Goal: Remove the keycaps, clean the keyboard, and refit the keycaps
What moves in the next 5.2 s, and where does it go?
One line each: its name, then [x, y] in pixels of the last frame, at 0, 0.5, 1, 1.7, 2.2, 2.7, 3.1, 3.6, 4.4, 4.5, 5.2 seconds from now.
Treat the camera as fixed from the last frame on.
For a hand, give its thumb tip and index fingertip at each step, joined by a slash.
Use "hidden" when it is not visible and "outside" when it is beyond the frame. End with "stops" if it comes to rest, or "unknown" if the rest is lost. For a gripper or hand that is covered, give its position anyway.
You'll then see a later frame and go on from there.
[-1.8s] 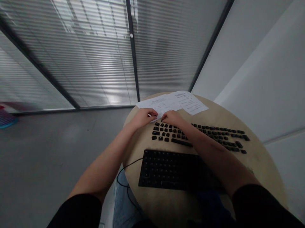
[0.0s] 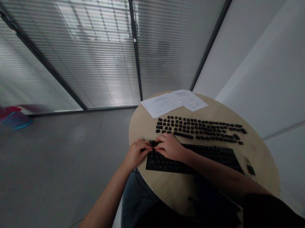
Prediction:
black keycap: [169, 117] [169, 117] [169, 117] [169, 117] [169, 117] [168, 116] [165, 114] [158, 147] [160, 146] [159, 146] hidden
black keycap: [172, 117] [172, 117] [172, 117] [172, 117] [172, 117] [172, 116] [173, 118] [164, 145] [162, 146] [162, 146] hidden
left hand: [151, 149]/[152, 150] [151, 148]/[152, 150] [148, 144]/[148, 144] [151, 148]/[152, 148] [153, 128]/[154, 128] [167, 117]/[168, 116] [164, 116]/[165, 115] [158, 149]/[160, 148] [159, 147]/[160, 149] [158, 147]/[160, 149] [168, 128]/[168, 128]
right hand: [156, 150]/[156, 151] [172, 143]/[168, 145] [172, 147]/[168, 148] [171, 147]/[168, 149] [179, 115]/[176, 114] [172, 117]/[171, 116] [172, 120]/[171, 121] [165, 147]/[165, 145] [162, 149]/[163, 150] [163, 149]/[163, 149] [187, 116]/[185, 114]

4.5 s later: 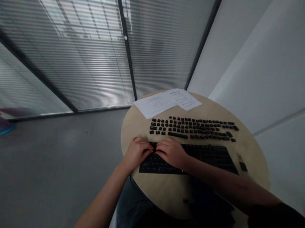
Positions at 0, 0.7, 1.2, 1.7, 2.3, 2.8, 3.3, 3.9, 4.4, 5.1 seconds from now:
black keycap: [171, 118] [171, 118] [170, 116] [168, 114] [153, 140] [161, 149] [162, 149] hidden hidden hidden
black keycap: [174, 118] [174, 118] [174, 115] [180, 116] [173, 147] [165, 149] [165, 149] [165, 148] hidden hidden
left hand: [152, 150]/[154, 151] [162, 129]/[162, 129] [170, 115]/[168, 115] [168, 116]/[169, 114] [153, 142]/[154, 140] [161, 151]/[162, 147] [161, 151]/[162, 148] [163, 154]/[162, 147] [174, 120]/[173, 118] [178, 118]/[179, 117]
right hand: [157, 151]/[157, 151] [181, 115]/[179, 114] [174, 118]/[173, 115] [180, 119]/[177, 117] [174, 150]/[170, 148] [167, 151]/[165, 151] [166, 151]/[165, 153] [165, 155]/[165, 152] [193, 117]/[190, 115] [183, 118]/[182, 117]

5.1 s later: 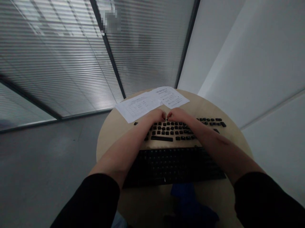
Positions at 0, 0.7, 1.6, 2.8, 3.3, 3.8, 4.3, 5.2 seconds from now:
black keycap: [164, 119] [151, 156] [152, 156] hidden hidden hidden hidden hidden
black keycap: [168, 119] [157, 155] [156, 156] [157, 151] stops
left hand: [164, 121]/[165, 119] [150, 160]/[151, 156] [151, 160]/[152, 157] [150, 159]/[152, 157] [150, 160]/[152, 157] [150, 159]/[152, 157] [148, 156]/[150, 153] [147, 151]/[149, 147]
right hand: [169, 119]/[168, 118] [157, 158]/[156, 157] [157, 160]/[157, 159] [201, 165]/[196, 163] [195, 160]/[190, 159] [193, 164]/[190, 163] [191, 165]/[188, 165] [190, 167]/[187, 166]

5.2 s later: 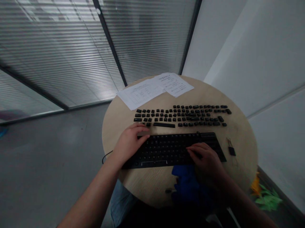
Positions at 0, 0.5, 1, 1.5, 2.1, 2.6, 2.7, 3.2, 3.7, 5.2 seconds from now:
black keycap: [174, 106] [174, 102] [174, 104] [158, 139] [161, 143] [161, 142] [160, 141] hidden hidden hidden
black keycap: [178, 106] [178, 106] [177, 105] [169, 138] [165, 143] [165, 142] hidden hidden hidden hidden
black keycap: [183, 107] [183, 107] [183, 107] [183, 107] [183, 107] [183, 107] [183, 107] [183, 107] [183, 107] [174, 120]
black keycap: [187, 107] [187, 107] [187, 107] [187, 107] [187, 107] [187, 107] [187, 107] [187, 107] [187, 107] [182, 121]
left hand: [148, 136]/[150, 132] [172, 105]/[174, 104] [172, 105]/[174, 104] [157, 140]/[159, 140] [160, 145]/[162, 145] [160, 144]/[161, 144] [160, 144]/[160, 145] [159, 144]/[161, 144] [158, 143]/[158, 145] [173, 118]/[174, 119]
right hand: [190, 151]/[187, 151] [184, 104]/[182, 103] [178, 106]/[176, 106] [171, 140]/[167, 140] [166, 144]/[164, 146] [167, 144]/[165, 144] [172, 140]/[168, 140] [182, 142]/[179, 142] [183, 140]/[179, 140] [184, 122]/[181, 122]

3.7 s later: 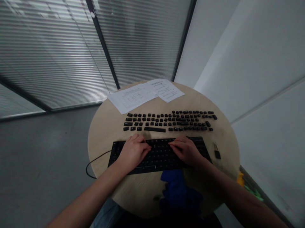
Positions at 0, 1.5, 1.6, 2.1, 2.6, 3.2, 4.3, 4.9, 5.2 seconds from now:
black keycap: [173, 112] [165, 125] [162, 137] [160, 145] [160, 145] [159, 144] hidden hidden hidden
black keycap: [177, 112] [173, 125] [168, 139] [163, 145] [163, 145] [164, 144] hidden hidden hidden
left hand: [149, 148]/[149, 150] [164, 123]/[165, 124] [160, 137]/[161, 139] [158, 147]/[159, 148] [159, 148]/[159, 148] [158, 150]/[160, 148] [151, 143]/[154, 142] [178, 110]/[179, 109] [180, 111]/[180, 110]
right hand: [173, 144]/[169, 145] [174, 127]/[171, 126] [170, 139]/[167, 139] [165, 148]/[162, 149] [165, 147]/[162, 149] [166, 146]/[163, 147] [184, 123]/[181, 122] [185, 111]/[184, 110] [184, 112]/[182, 111]

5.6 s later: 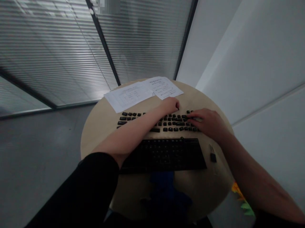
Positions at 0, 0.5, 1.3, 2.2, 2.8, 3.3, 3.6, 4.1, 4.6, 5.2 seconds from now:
black keycap: [178, 108] [162, 145] [160, 145] [158, 144] [156, 141] stops
black keycap: [188, 117] [167, 146] [165, 145] [166, 144] [166, 144] [167, 143] [166, 144] [165, 143] [168, 141] [167, 143]
left hand: [175, 110]/[177, 109] [159, 148]/[162, 148] [158, 148]/[160, 148] [155, 149]/[159, 148] [150, 144]/[157, 142] [150, 145]/[156, 144] [150, 145]/[158, 144] [150, 144]/[157, 144] [151, 144]/[157, 143] [153, 144]/[158, 143]
right hand: [189, 119]/[187, 117] [167, 146]/[165, 146] [166, 148]/[164, 149] [166, 147]/[163, 147] [167, 147]/[164, 147] [167, 147]/[164, 147] [166, 147]/[163, 148] [166, 147]/[163, 147] [168, 143]/[165, 142] [169, 146]/[165, 146]

